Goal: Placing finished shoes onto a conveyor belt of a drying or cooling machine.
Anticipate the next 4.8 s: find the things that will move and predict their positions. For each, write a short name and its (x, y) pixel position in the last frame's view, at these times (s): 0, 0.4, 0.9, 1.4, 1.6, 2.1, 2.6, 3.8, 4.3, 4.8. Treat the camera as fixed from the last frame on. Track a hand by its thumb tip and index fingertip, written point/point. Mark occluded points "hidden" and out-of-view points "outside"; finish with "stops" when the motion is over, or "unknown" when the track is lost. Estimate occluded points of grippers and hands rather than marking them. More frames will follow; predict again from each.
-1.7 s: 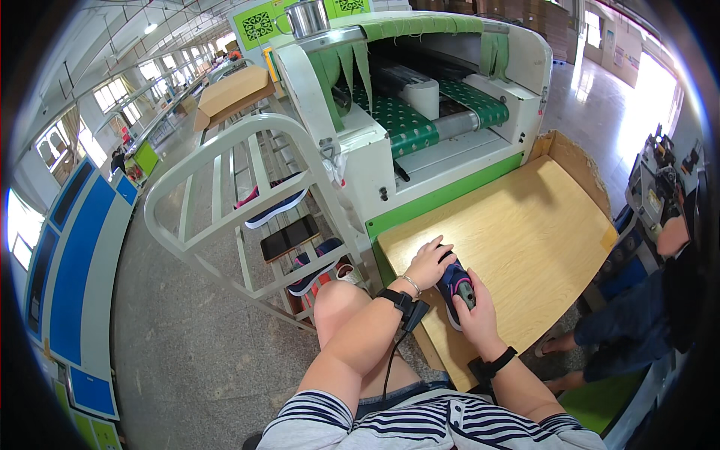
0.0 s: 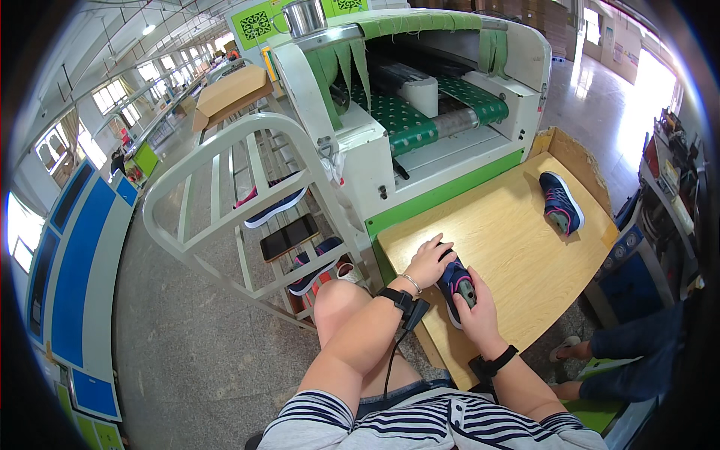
navy sneaker with pink trim: (560, 204) (560, 204) (560, 204) (560, 204) (560, 204) (560, 204) (560, 204) (560, 204) (516, 219) (488, 268)

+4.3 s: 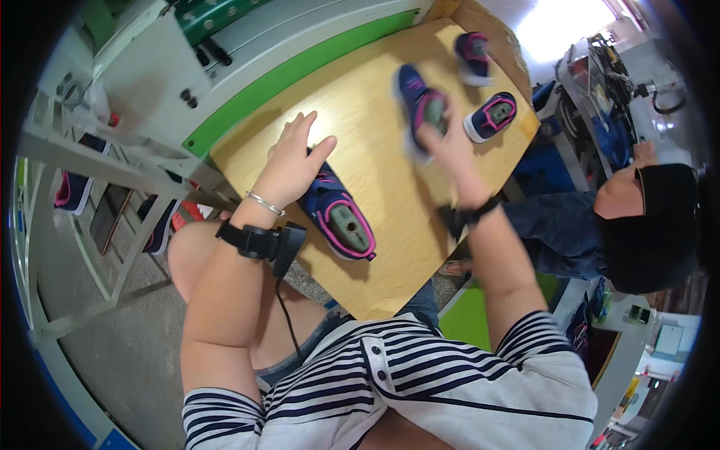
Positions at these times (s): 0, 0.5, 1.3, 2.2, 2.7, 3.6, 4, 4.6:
navy sneaker with pink trim: (420, 110) (372, 175) stops
navy sneaker with pink trim: (491, 117) (494, 116) (476, 156) (476, 156) (477, 153) outside outside outside
navy sneaker with pink trim: (472, 57) (472, 57) (472, 57) (358, 60) outside outside stops
navy sneaker with pink trim: hidden hidden hidden hidden (546, 122) (546, 122) (546, 122) (411, 151)
left hand: (333, 140)/(312, 115) (334, 146)/(330, 127) (337, 156)/(329, 122) (323, 69)/(374, 73) (178, 8)/outside (269, 63)/(291, 52) (264, 72)/(279, 63) (299, 81)/(308, 73)
right hand: (422, 124)/(449, 93) (481, 114)/(514, 110) (490, 99)/(513, 94) (462, 149)/(494, 121) (454, 166)/(495, 161) outside (393, 131)/(444, 96) (423, 187)/(439, 147)

